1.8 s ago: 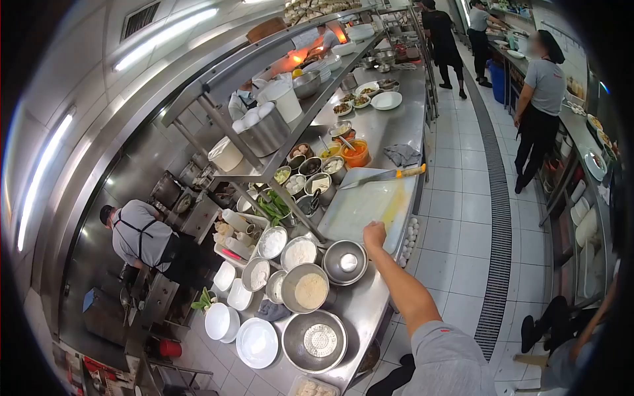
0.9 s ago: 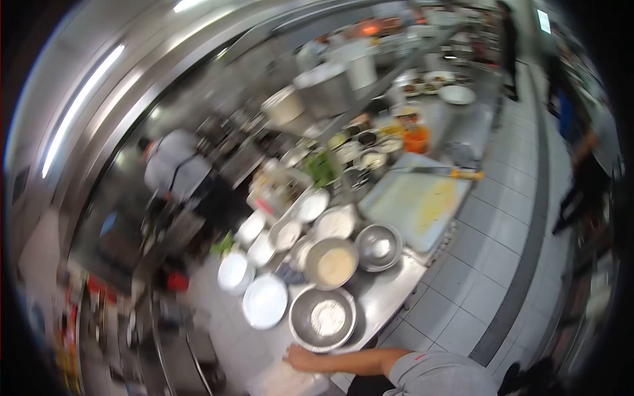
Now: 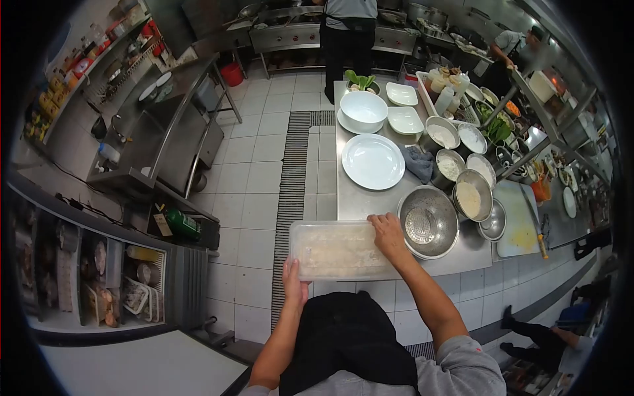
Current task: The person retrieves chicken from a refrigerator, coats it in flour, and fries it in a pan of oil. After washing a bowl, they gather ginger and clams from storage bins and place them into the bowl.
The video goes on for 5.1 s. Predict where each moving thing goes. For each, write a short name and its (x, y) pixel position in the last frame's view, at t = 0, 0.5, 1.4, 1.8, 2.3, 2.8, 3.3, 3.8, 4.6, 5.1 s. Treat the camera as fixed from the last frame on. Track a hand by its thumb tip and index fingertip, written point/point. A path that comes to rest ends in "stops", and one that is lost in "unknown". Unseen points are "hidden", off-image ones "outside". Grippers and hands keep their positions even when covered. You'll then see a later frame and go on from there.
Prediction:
translucent plastic lid: (342, 249) (338, 252) (252, 230) (30, 265) hidden hidden hidden hidden hidden hidden
clear plastic container of pale food: (342, 254) (351, 254) (272, 225) (37, 261) hidden hidden hidden hidden hidden hidden
refrigerator door: (139, 366) (139, 366) (139, 366) (139, 366) (139, 366) (139, 366) (112, 371) (105, 366) (103, 393) (103, 393)
left hand: (297, 260)/(293, 252) (313, 251)/(317, 246) (225, 244)/(228, 234) (91, 317)/(89, 308) unknown
right hand: (378, 228)/(370, 221) (387, 256)/(381, 241) (290, 246)/(290, 240) (40, 252)/(41, 246) unknown

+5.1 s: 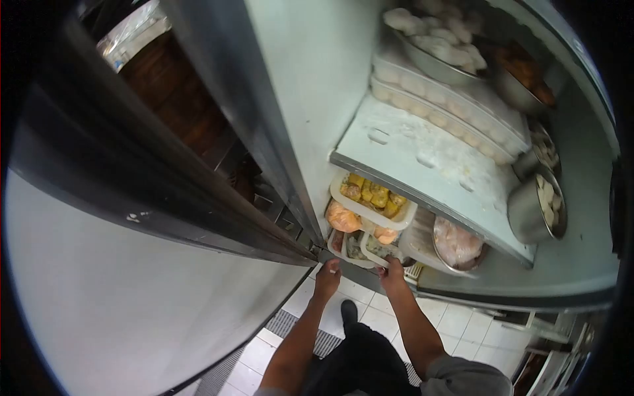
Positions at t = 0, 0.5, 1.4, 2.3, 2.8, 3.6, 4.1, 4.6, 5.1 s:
refrigerator door: (134, 282) (134, 282) (134, 282) outside hidden hidden hidden hidden hidden
left hand: (340, 271)/(336, 262) (339, 249)/(335, 234) (345, 242)/(335, 233) outside/(271, 393) outside outside outside unknown
right hand: (386, 256)/(383, 255) (392, 256)/(386, 255) (387, 250)/(380, 251) (317, 322)/(321, 316) (208, 371)/(203, 362) outside unknown

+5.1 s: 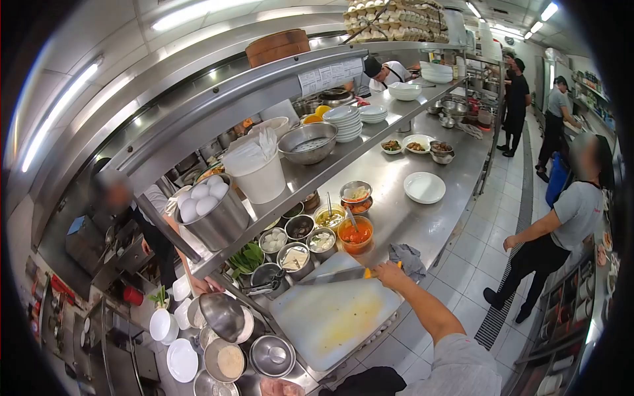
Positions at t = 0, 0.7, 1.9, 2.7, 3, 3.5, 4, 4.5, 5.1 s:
plastic bag of raw chicken: (284, 389) (311, 375) (291, 375) (285, 369) (274, 386) (254, 393) (258, 395) (266, 395) (260, 387)
knife with yellow handle: (349, 274) (324, 280) stops
left hand: (284, 382)/(280, 380) (301, 362)/(301, 359) (308, 380)/(284, 363) (267, 367)/(277, 358) (264, 380)/(272, 370) (247, 386)/(258, 380) (246, 394)/(262, 385) (255, 394)/(270, 386) (250, 384)/(263, 377)
right hand: (379, 278)/(375, 271) (353, 271)/(350, 265) (300, 383)/(294, 373) (293, 365)/(283, 357) (286, 383)/(266, 380) (258, 386)/(246, 383) (236, 325)/(236, 324) (239, 320)/(240, 320) (409, 350)/(411, 345)

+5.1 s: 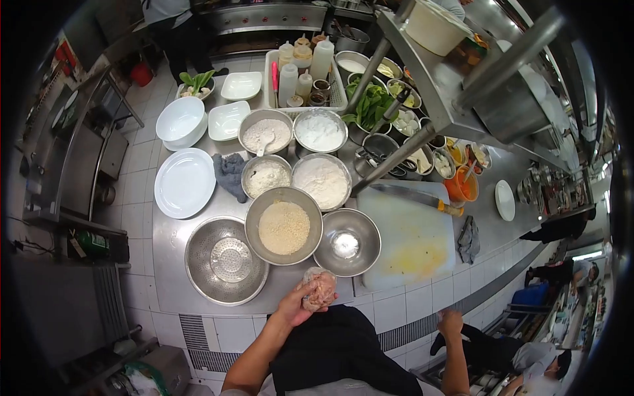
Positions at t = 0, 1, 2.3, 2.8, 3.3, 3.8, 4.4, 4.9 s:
plastic bag of raw chicken: (319, 289) (336, 279) (297, 320) (297, 320) (300, 321) (304, 315) (320, 297) (338, 228)
raw chicken piece: hidden hidden (309, 179) (310, 187) (309, 183) (309, 185) (342, 231) (344, 248)
left hand: (312, 282)/(325, 275) (320, 265)/(339, 265) (281, 311)/(292, 302) (283, 311)/(292, 302) (284, 312)/(295, 304) (292, 312)/(301, 297) (325, 310)/(315, 280) (328, 227)/(330, 223)
right hand: (441, 317)/(444, 314) (351, 258)/(351, 250) (315, 190)/(308, 175) (311, 201)/(307, 185) (321, 195)/(309, 181) (317, 196)/(306, 182) (355, 234)/(343, 224) (349, 235)/(339, 210)

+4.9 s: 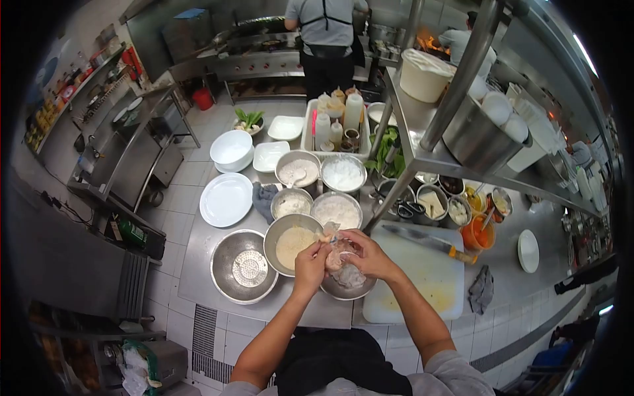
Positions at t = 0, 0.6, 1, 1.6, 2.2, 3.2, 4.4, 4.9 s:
plastic bag of raw chicken: (335, 249) (327, 203) (329, 203) (337, 192) (250, 205) (286, 183) hidden hidden
clump of raw chicken pieces: hidden hidden (329, 212) (336, 208) (331, 220) (331, 224) (335, 216) (327, 214)
left hand: (327, 247)/(331, 246) (312, 201)/(318, 195) (312, 197)/(316, 186) (322, 175)/(325, 175) (231, 206)/(238, 196) (272, 191)/(272, 185) (174, 364)/(175, 361) (302, 312)/(299, 302)
right hand: (342, 256)/(337, 234) (346, 218)/(346, 208) (350, 217)/(347, 208) (350, 220)/(346, 214) (334, 222)/(336, 212) (344, 211)/(347, 206) (331, 226)/(334, 209) (338, 226)/(329, 210)

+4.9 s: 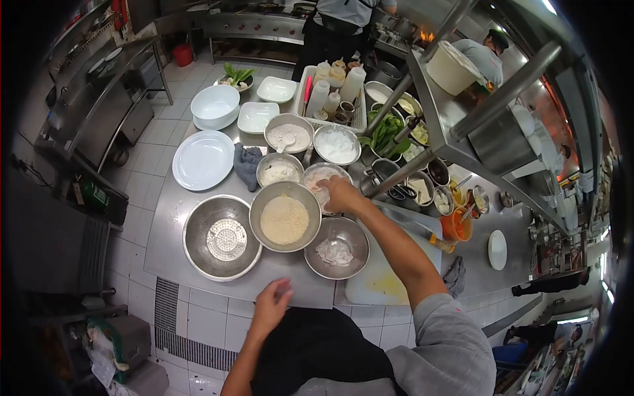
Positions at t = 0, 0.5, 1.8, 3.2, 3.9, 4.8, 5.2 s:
small steel mixing bowl: (336, 248) (335, 248) (162, 283) (129, 124) (168, 53) (214, 14) (225, 3)
raw chicken piece: (335, 252) (332, 252) (168, 284) (131, 136) (165, 62) hidden hidden
clump of raw chicken pieces: (319, 185) (320, 184) (344, 172) (119, 111) (166, 50) (211, 12) (223, 2)
left hand: (289, 291)/(286, 280) (312, 259)/(302, 253) (143, 299)/(136, 292) (119, 124)/(118, 119) (158, 54)/(158, 52) (206, 14)/(206, 12) (217, 4)/(217, 3)
right hand: (329, 200)/(321, 182) (327, 196)/(321, 174) (338, 173)/(345, 162) (117, 111)/(122, 104) (166, 49)/(168, 46) (211, 11)/(215, 10) (219, 4)/(223, 0)

